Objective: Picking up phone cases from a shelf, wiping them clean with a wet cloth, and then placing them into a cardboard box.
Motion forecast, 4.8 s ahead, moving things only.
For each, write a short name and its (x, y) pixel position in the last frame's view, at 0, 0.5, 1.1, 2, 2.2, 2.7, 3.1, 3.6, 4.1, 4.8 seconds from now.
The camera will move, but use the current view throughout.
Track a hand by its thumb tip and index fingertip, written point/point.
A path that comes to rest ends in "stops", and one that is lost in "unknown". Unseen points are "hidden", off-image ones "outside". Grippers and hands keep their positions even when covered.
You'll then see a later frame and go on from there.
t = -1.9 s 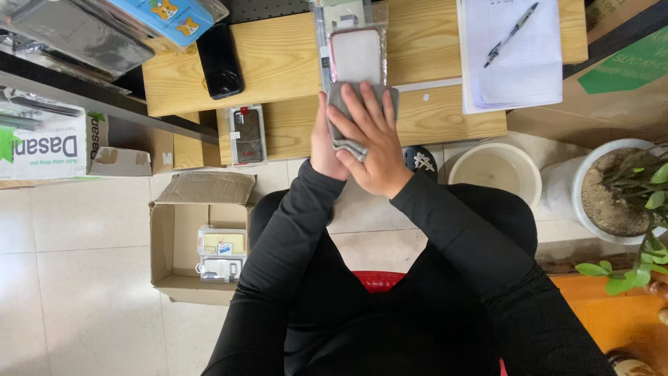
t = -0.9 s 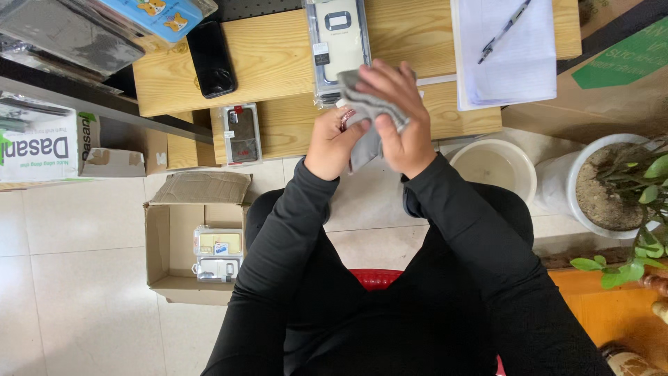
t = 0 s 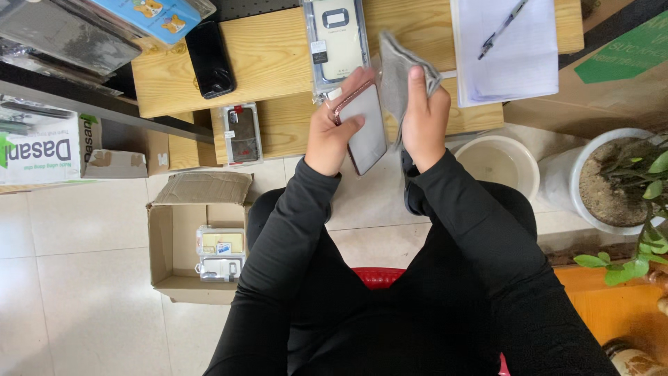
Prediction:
pink phone case in clear sleeve: (362, 127) (365, 150) (358, 153) (364, 150) (370, 148) (366, 136) (365, 153) (364, 156) (352, 137) (369, 152)
grey cleaning cloth: (402, 81) (369, 97) (380, 99) (366, 93) (381, 85) (405, 78) (372, 99) (374, 102) (406, 86) (400, 85)
left hand: (364, 124)/(361, 77) (373, 129)/(375, 118) (360, 141)/(355, 113) (373, 131)/(381, 87) (379, 140)/(378, 87) (367, 124)/(357, 72) (371, 134)/(372, 99) (364, 139)/(362, 99) (354, 126)/(350, 71) (375, 142)/(374, 89)
right hand: (420, 74)/(408, 94) (365, 124)/(346, 103) (385, 124)/(366, 105) (370, 115)/(367, 79) (384, 101)/(386, 66) (409, 94)/(405, 68) (369, 133)/(352, 107) (375, 136)/(353, 111) (412, 102)/(398, 78) (403, 89)/(390, 93)

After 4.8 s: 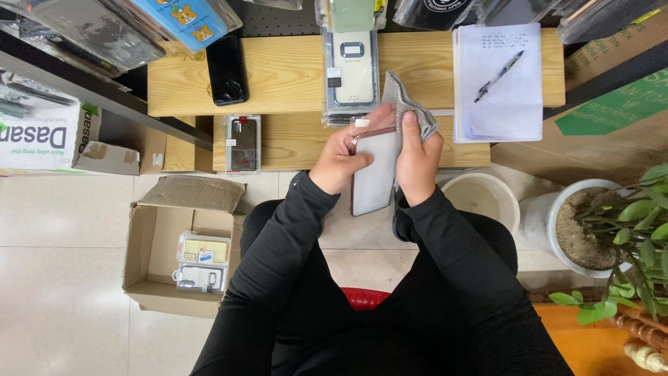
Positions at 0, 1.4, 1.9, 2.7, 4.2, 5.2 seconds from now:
pink phone case in clear sleeve: (374, 170) (318, 117) (340, 135) (342, 140) (335, 107) (376, 131)
grey cleaning cloth: (408, 113) (359, 141) (367, 145) (361, 148) (342, 143) (448, 102)
left hand: (380, 162)/(384, 113) (285, 84)/(296, 91) (329, 94)/(332, 101) (335, 95)/(337, 103) (302, 96)/(355, 91) (370, 136)/(369, 112)
right hand: (411, 116)/(398, 119) (358, 166)/(354, 134) (361, 155)/(363, 118) (359, 157)/(355, 124) (322, 188)/(318, 152) (497, 92)/(471, 80)

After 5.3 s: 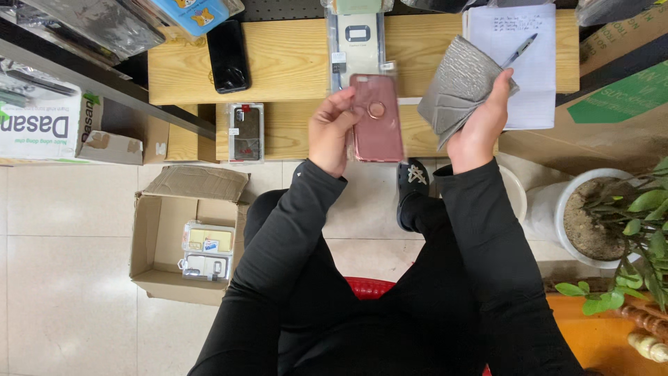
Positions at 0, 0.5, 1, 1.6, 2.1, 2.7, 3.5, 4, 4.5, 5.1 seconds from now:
pink phone case in clear sleeve: (376, 118) (356, 59) (356, 54) (347, 57) (320, 177) (299, 294) (278, 359) outside outside (290, 375)
grey cleaning cloth: (459, 90) (425, 99) (425, 65) stops
stack of packaged phone cases: (357, 54) (357, 54) (357, 54) (323, 61) (195, 336) outside outside outside outside outside
left hand: (360, 118)/(354, 95) (343, 58)/(336, 38) (337, 47)/(316, 32) (332, 71)/(334, 79) (318, 212)/(290, 160) (286, 354)/(233, 295) (271, 330)/(285, 324) (279, 346)/(288, 354) (282, 364)/(290, 373) (282, 316)/(288, 320)
right hand: (511, 78)/(487, 68) (452, 86)/(446, 86) (435, 73)/(451, 77) (369, 77)/(366, 75) (333, 203)/(336, 162) (312, 283)/(310, 269) outside/(325, 326) outside/(339, 375) outside outside

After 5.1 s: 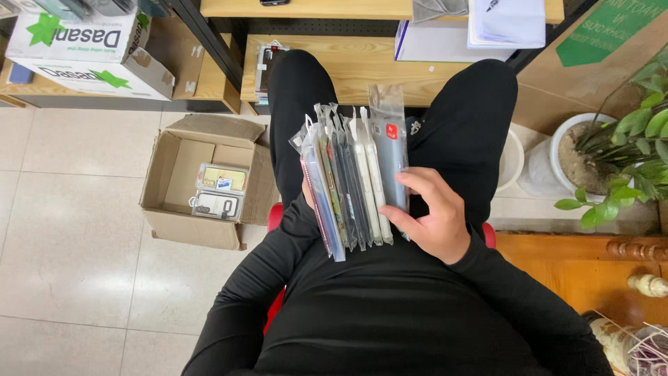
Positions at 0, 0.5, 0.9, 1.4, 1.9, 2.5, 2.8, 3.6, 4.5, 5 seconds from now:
pink phone case in clear sleeve: (316, 204) (310, 214) (314, 214) (317, 217) (321, 219) (324, 220) (326, 218) (328, 215) (344, 195) (339, 186)
stack of packaged phone cases: (353, 183) (354, 189) (359, 192) (361, 192) (365, 192) (369, 191) (372, 191) (375, 187) (369, 175) (332, 147)
left hand: (304, 186)/(310, 189) (322, 186)/(330, 187) (324, 190)/(334, 189) (321, 190)/(338, 191) (315, 189)/(336, 188) (317, 192)/(330, 194) (319, 190)/(331, 197) (318, 187)/(340, 185) (326, 179)/(366, 169) (338, 199)/(296, 142)
right hand: (383, 212)/(398, 178) (399, 215)/(412, 180) (407, 216)/(386, 200) (366, 236)/(384, 191) (393, 225)/(367, 219) (382, 237)/(375, 211) (366, 233)/(384, 212) (386, 222)/(356, 218) (384, 218)/(360, 200) (342, 206)/(374, 105)

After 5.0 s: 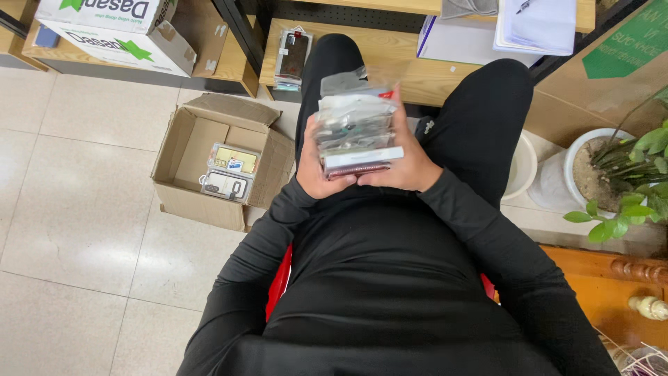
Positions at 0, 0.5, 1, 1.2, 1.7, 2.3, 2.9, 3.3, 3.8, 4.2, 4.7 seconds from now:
pink phone case in clear sleeve: (359, 169) (394, 139) (409, 160) (409, 165) (403, 173) (405, 181) (402, 172) (402, 171) (407, 174) (407, 168) (398, 155)
stack of packaged phone cases: (357, 131) (392, 112) (393, 138) (396, 141) (393, 148) (393, 158) (392, 148) (392, 148) (395, 151) (395, 144) (395, 125)
left hand: (357, 182)/(323, 121) (353, 130)/(345, 69) outside outside outside outside outside outside outside outside (350, 106)/(358, 102)
right hand: (359, 190)/(403, 92) (396, 152)/(395, 140) (414, 138)/(400, 125) (416, 137)/(412, 149) (415, 146)/(401, 137) (413, 159)/(402, 153) (411, 151)/(406, 156) (411, 152)/(406, 157) (411, 149)/(402, 146) (412, 144)/(409, 151) (401, 141)/(398, 145)

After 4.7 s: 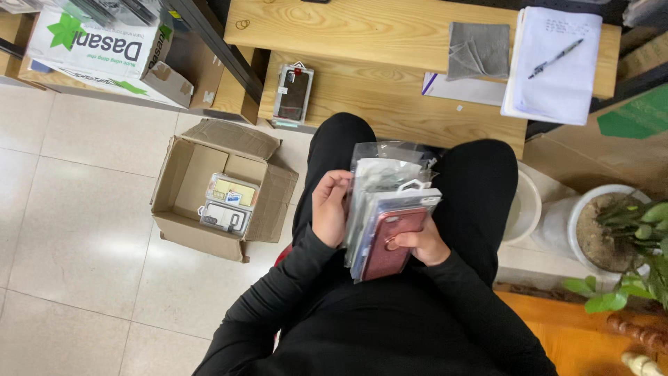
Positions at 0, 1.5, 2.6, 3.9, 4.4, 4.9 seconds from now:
pink phone case in clear sleeve: (391, 244) (363, 335) (364, 334) hidden hidden hidden
stack of packaged phone cases: (389, 214) (370, 295) (370, 294) (396, 248) (399, 257) (396, 247)
left hand: (344, 186)/(352, 185) (362, 239)/(361, 232) (361, 228)/(361, 225) unknown
right hand: (393, 246)/(390, 247) (363, 240)/(358, 222) (380, 230)/(378, 219) (391, 188)/(359, 202) (390, 196)/(361, 209) (390, 188)/(362, 198)

